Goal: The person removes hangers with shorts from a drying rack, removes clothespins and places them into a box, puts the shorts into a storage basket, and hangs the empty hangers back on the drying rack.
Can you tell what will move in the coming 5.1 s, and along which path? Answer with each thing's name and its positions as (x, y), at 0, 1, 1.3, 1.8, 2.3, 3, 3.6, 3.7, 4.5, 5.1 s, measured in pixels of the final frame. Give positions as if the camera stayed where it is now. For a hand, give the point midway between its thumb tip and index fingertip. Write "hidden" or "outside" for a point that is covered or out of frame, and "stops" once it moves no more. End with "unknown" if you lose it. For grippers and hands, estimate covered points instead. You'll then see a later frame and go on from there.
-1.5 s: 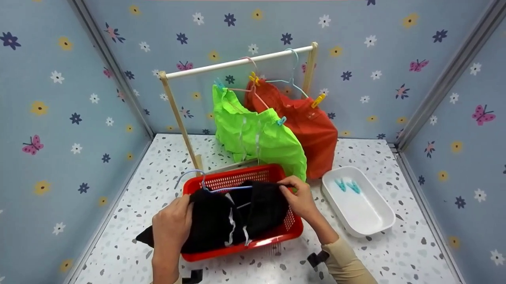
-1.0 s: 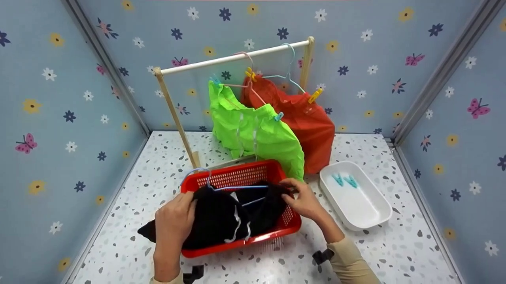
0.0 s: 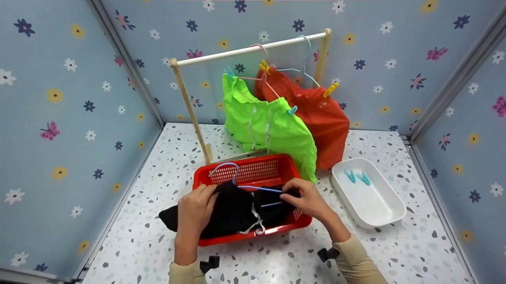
black shorts with white drawstring: (237, 211) (237, 210) (237, 208) (241, 205) (249, 202) (254, 203) stops
light blue wire hanger: (241, 188) (244, 187) (242, 180) (251, 180) (270, 178) (287, 180) (295, 181) (297, 181) (302, 180) (309, 174)
left hand: (212, 187) (213, 186) (215, 180) (225, 178) (243, 171) (254, 170) (244, 173) (242, 174) (226, 178) (220, 175)
right hand: (277, 191) (285, 193) (287, 188) (289, 184) (300, 190) (323, 189) (335, 190) (337, 191) (343, 190) (348, 190)

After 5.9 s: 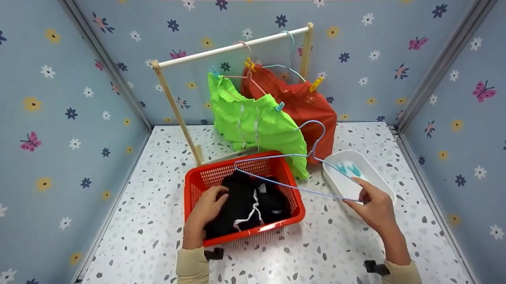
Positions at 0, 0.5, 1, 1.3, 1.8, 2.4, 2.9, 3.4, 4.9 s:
light blue wire hanger: (304, 170) (302, 163) (302, 147) (299, 142) (284, 133) (269, 128) (255, 118) (242, 163) (217, 112)
left hand: (222, 189) (203, 173) (172, 138) (162, 120) (169, 107) stops
right hand: (342, 186) (342, 184) (345, 181) (342, 177) (327, 169) (311, 161) (292, 148) (276, 152) (262, 144)

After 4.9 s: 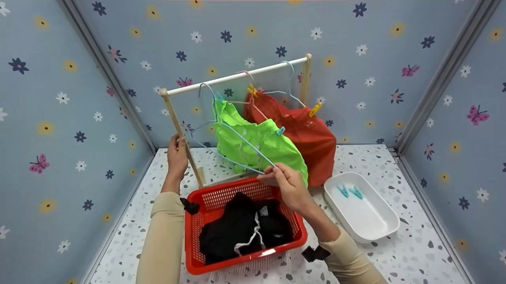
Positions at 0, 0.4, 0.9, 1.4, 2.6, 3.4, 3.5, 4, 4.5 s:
light blue wire hanger: (221, 136) (216, 128) (207, 127) (203, 130) (189, 134) stops
right hand: (263, 167) (252, 160) (240, 156) (234, 163) (235, 183) (260, 176) (263, 173) (278, 163) (281, 156)

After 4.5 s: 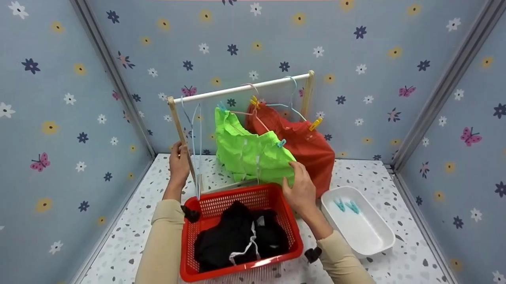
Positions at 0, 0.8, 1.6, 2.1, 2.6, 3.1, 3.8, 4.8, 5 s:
neon green shorts: (258, 156) (258, 156) (258, 156) (255, 156) (255, 157) (254, 158) (265, 161) (279, 165) (283, 167)
pink wire hanger: (255, 115) (255, 115) (255, 115) (254, 115) (253, 116) (252, 117) (256, 116) (276, 113) (281, 113)
teal clothespin: (281, 143) (281, 143) (281, 143) (281, 143) (280, 145) (278, 147) (285, 144) (312, 150) (319, 153)
teal clothespin: (222, 106) (222, 106) (222, 106) (220, 108) (221, 107) (220, 109) (224, 116) (232, 110) (233, 109)
right hand: (281, 167) (268, 163) (268, 160) (275, 149) (283, 154) (278, 154) (293, 150) (316, 155) (322, 158)

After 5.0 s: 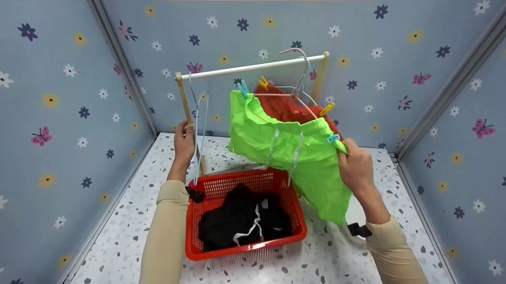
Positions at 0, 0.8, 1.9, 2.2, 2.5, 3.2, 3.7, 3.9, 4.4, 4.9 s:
neon green shorts: (293, 151) (289, 181) (264, 190) (262, 194) (261, 202) (264, 204) (260, 209) (260, 210) (260, 214) (260, 214)
pink wire hanger: (295, 95) (291, 125) (261, 142) (259, 147) (257, 155) (262, 157) (261, 162) (263, 162) (269, 169) (271, 172)
teal clothespin: (333, 138) (348, 161) (321, 171) (318, 174) (315, 179) (315, 175) (309, 180) (309, 181) (309, 190) (306, 193)
teal clothespin: (243, 89) (217, 130) (187, 153) (185, 161) (184, 172) (194, 178) (198, 182) (202, 183) (208, 185) (211, 187)
left hand: (185, 119) (185, 120) (164, 158) (169, 164) (171, 172) (181, 182) (185, 185) (187, 185) (193, 188) (195, 190)
right hand: (333, 143) (347, 163) (318, 166) (315, 168) (312, 172) (315, 172) (309, 179) (307, 181) (302, 193) (298, 190)

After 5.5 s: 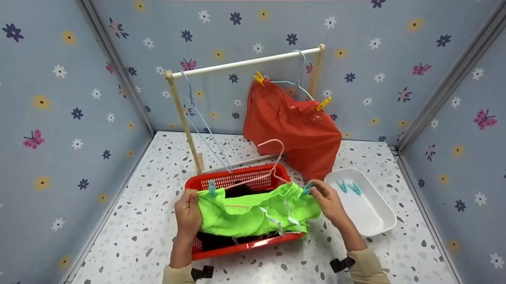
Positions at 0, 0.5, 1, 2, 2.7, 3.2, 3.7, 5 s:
teal clothespin: (308, 189) (310, 195) (311, 196) (320, 193) (343, 185) (351, 174) (350, 173) (343, 187)
right hand: (303, 182) (306, 185) (309, 187) (321, 184) (339, 179) (343, 169) (342, 168) (345, 176)

